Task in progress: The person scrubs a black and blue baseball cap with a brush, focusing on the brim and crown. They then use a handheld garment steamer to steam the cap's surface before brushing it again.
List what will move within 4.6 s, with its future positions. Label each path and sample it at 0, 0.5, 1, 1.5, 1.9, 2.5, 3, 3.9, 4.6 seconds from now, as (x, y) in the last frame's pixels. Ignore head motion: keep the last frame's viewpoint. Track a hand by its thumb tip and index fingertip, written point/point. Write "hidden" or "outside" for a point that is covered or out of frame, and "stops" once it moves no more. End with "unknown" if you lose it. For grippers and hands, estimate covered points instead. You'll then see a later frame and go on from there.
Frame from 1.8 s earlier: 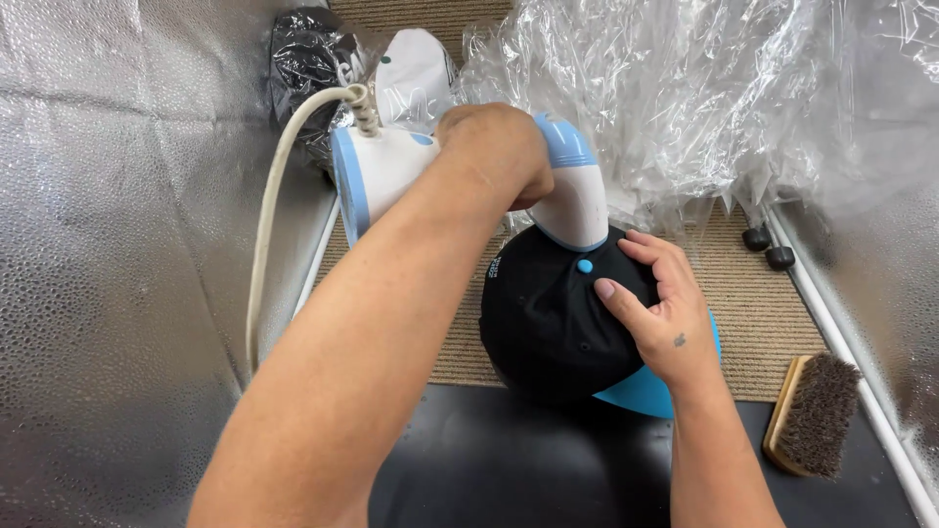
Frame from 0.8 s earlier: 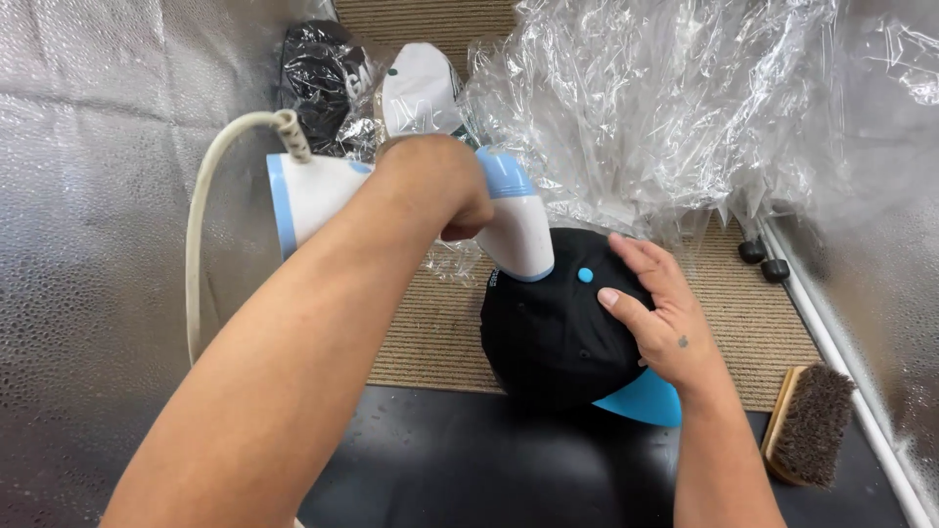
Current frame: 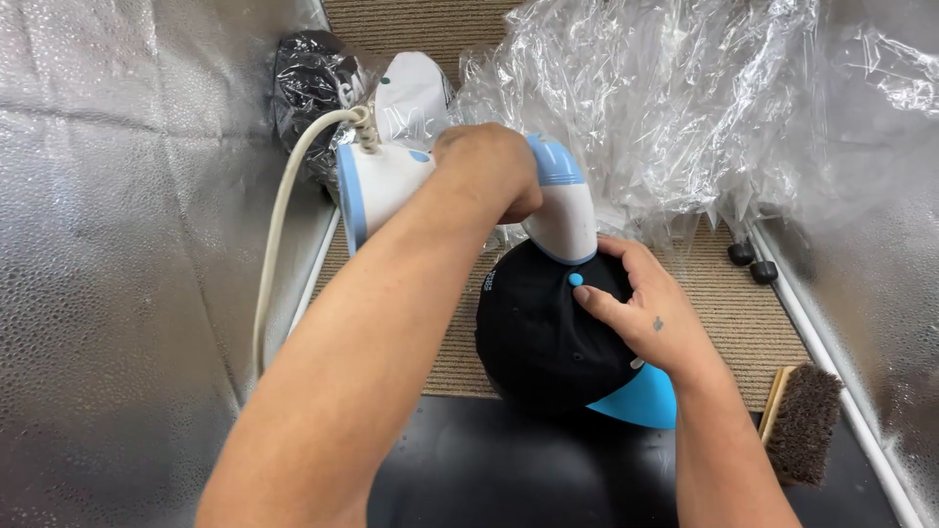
black and blue baseball cap: (569, 329) (567, 331) (575, 331) (577, 327) (570, 323) (570, 327) (589, 329) (575, 327) (573, 328)
white and blue handheld garment steamer: (458, 188) (397, 227) (396, 294) (388, 407) (396, 436) (395, 419) (418, 413) (412, 459) (497, 478)
left hand: (492, 199)/(499, 193) (455, 229)/(444, 214) (455, 284)/(450, 252) (432, 393)/(387, 356) (456, 383)/(425, 375) (455, 400)/(405, 346) (464, 378)/(459, 338) (454, 464)/(450, 436) (533, 474)/(536, 449)
right hand: (575, 291)/(593, 242) (589, 279)/(592, 250) (596, 276)/(593, 252) (599, 273)/(596, 251) (598, 271)/(596, 249) (603, 277)/(593, 252) (589, 268)/(588, 257) stops

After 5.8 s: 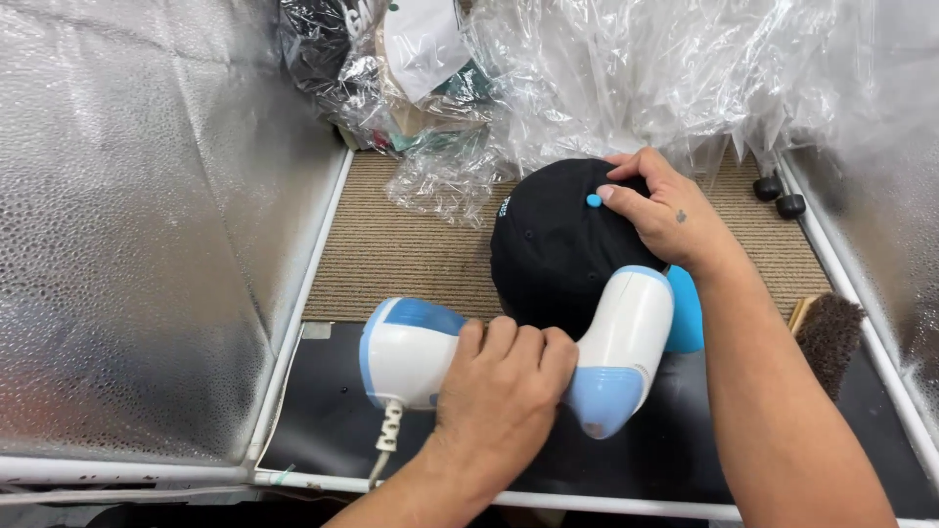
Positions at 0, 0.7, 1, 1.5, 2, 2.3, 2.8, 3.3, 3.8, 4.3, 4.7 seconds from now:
black and blue baseball cap: (584, 249) (607, 250) (612, 254) (615, 259) (621, 270) (607, 256) (596, 250) (600, 255) (603, 256) (610, 284) (624, 272)
white and blue handheld garment steamer: (516, 361) (431, 289) (449, 261) (447, 253) (485, 255) (390, 317) (464, 343) (407, 263) (477, 241) (493, 328) (431, 320)
left hand: (535, 352)/(547, 344) (475, 305)/(443, 260) (504, 261)/(482, 225) (523, 248)/(483, 210) (561, 247)/(538, 228) (422, 322)/(422, 298) (491, 334)/(491, 340) (431, 275)/(400, 240) (501, 221)/(500, 217) (509, 305)/(506, 288) (460, 326)/(450, 312)
right hand: (607, 192)/(610, 184) (616, 177)/(608, 186) (616, 186)/(610, 188) (611, 238)/(615, 178) (624, 224)/(615, 174) (620, 228)/(615, 176) (630, 228)/(609, 177) (622, 231)/(614, 177) (640, 299)/(674, 258) (668, 239)/(669, 197) (655, 184)/(635, 183)

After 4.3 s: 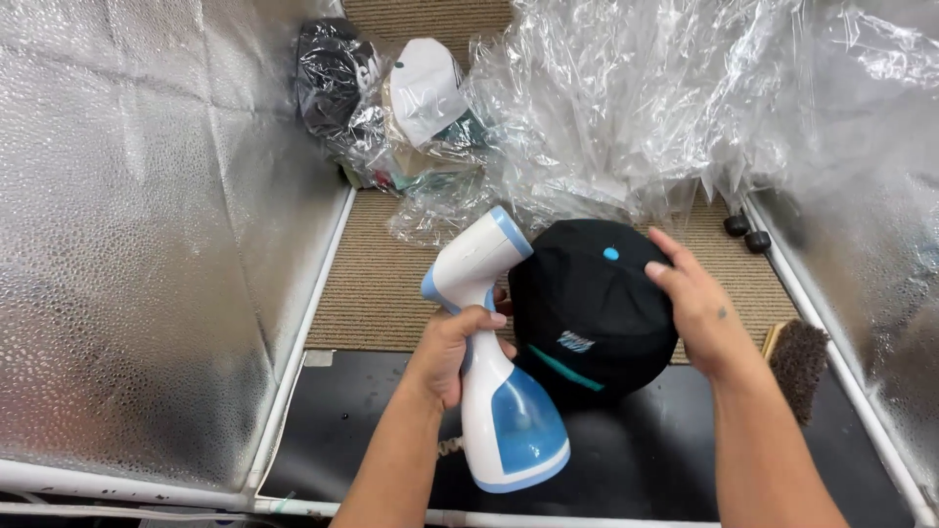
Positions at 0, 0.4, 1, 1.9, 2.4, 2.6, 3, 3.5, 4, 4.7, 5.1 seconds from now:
black and blue baseball cap: (593, 305) (605, 294) (587, 281) (589, 291) (587, 292) (584, 288) (586, 287) (588, 289) (587, 290) (587, 290) (583, 279)
white and blue handheld garment steamer: (487, 349) (429, 341) (411, 339) (418, 312) (443, 353) (467, 381) (488, 386) (421, 322) (452, 347) (440, 355) (498, 336)
left hand: (501, 326)/(498, 312) (457, 346)/(447, 334) (449, 354)/(412, 315) (417, 332)/(428, 292) (458, 345)/(468, 347) (486, 366)/(500, 366) (506, 375)/(517, 375) (427, 330)/(433, 313) (466, 360)/(472, 341) (457, 356)/(462, 347) (534, 339)/(542, 333)
right hand: (642, 263)/(641, 227) (628, 215)/(611, 214) (584, 205)/(574, 204) (578, 215)/(569, 215) (581, 213)/(569, 213) (580, 213)/(567, 213) (580, 213)/(568, 212) (578, 210)/(568, 206) (576, 211)/(568, 209) (580, 212)/(573, 211) (581, 203)/(569, 209)

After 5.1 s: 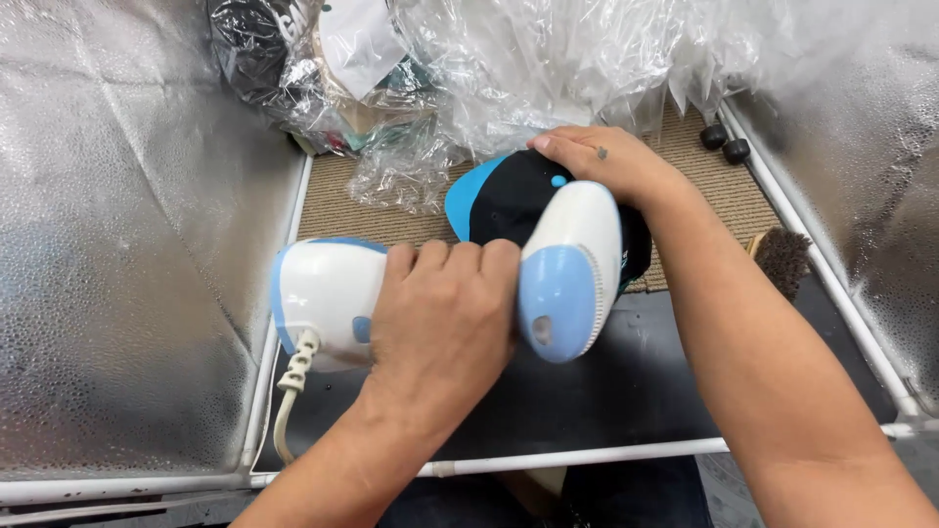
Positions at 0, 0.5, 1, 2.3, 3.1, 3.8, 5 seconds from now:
black and blue baseball cap: (546, 220) (557, 231) (561, 231) (561, 231) (548, 225) (565, 234) (528, 219)
white and blue handheld garment steamer: (446, 290) (407, 302) (386, 229) (375, 278) (436, 299) (444, 326) (438, 264)
left hand: (485, 289)/(491, 282) (432, 320)/(404, 294) (445, 227)/(414, 182) (418, 297)/(416, 251) (484, 299)/(479, 302) (482, 315)/(471, 273) (515, 254)/(525, 236)
right hand: (531, 137)/(525, 146) (540, 136)/(529, 146) (530, 153)/(527, 145) (537, 146)/(531, 150) (535, 150)/(536, 162) (637, 170)/(600, 190) (556, 151)/(529, 155)

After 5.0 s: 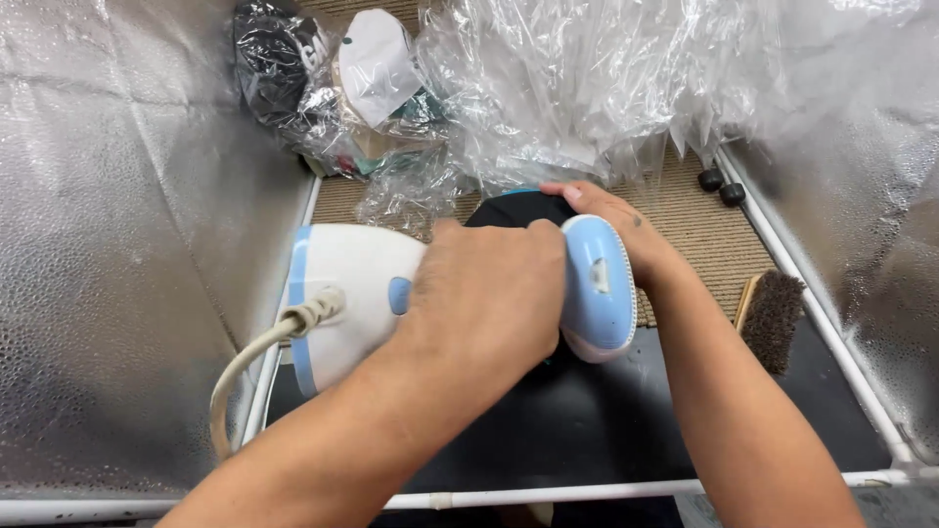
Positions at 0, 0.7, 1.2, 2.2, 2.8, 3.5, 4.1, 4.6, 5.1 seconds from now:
black and blue baseball cap: (537, 252) (541, 271) (528, 239) (538, 278) stops
white and blue handheld garment steamer: (458, 296) (401, 321) (481, 302) (325, 338) (274, 226) stops
left hand: (528, 287)/(537, 270) (466, 305)/(477, 288) (563, 277)/(567, 280) (378, 344)/(364, 302) (301, 220)/(262, 221) (482, 360)/(476, 342) (476, 343)/(494, 344) (479, 352)/(503, 346) (508, 348)/(511, 354)
right hand: (567, 189)/(540, 191) (567, 190)/(540, 194) (567, 191)/(542, 192) (558, 192)/(535, 188) (554, 193)/(535, 186) (560, 194)/(545, 185) (556, 199)/(544, 191) (561, 204)/(548, 191) (731, 282)/(772, 251)

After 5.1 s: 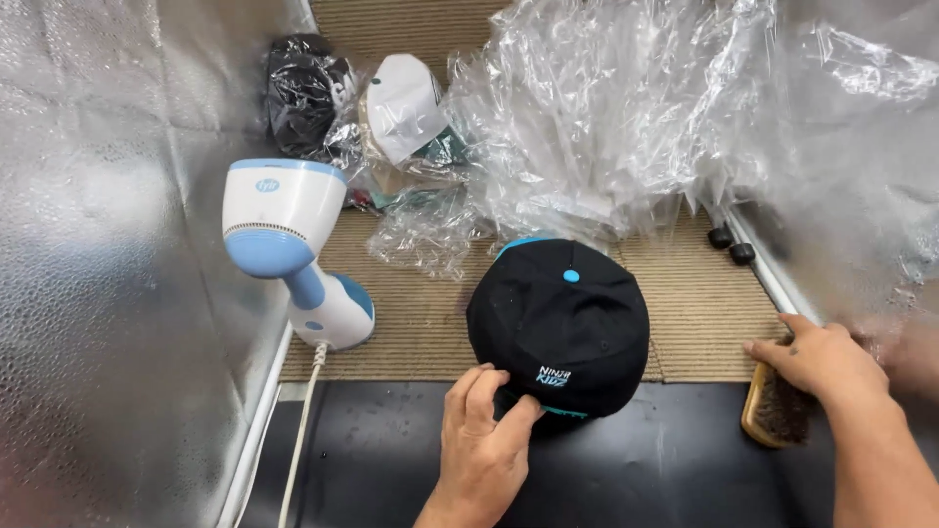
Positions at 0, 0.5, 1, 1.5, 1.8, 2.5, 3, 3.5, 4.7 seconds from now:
black and blue baseball cap: (558, 327) (560, 328) (556, 315) (563, 313) (561, 320) (565, 324) (566, 324) (577, 328) (569, 338)
wooden bristle brush: (779, 399) (729, 244) (502, 299) (477, 382) (513, 419) (451, 440) (627, 365) (732, 328) (668, 312)
left hand: (529, 399)/(533, 407) (555, 410)/(554, 406) (555, 437)/(563, 409) (550, 444)/(559, 404) (558, 443)/(558, 404) (558, 439)/(550, 393) (568, 426)/(557, 407) (503, 390)/(501, 371) (456, 321)/(430, 292)
right hand: (746, 341)/(784, 313) (727, 291)/(722, 261) (525, 333)/(466, 287) (501, 424)/(507, 387) (581, 467)/(537, 441) (472, 481)/(436, 461) (646, 447)/(677, 401) (737, 375)/(772, 326) (698, 361)/(690, 304)

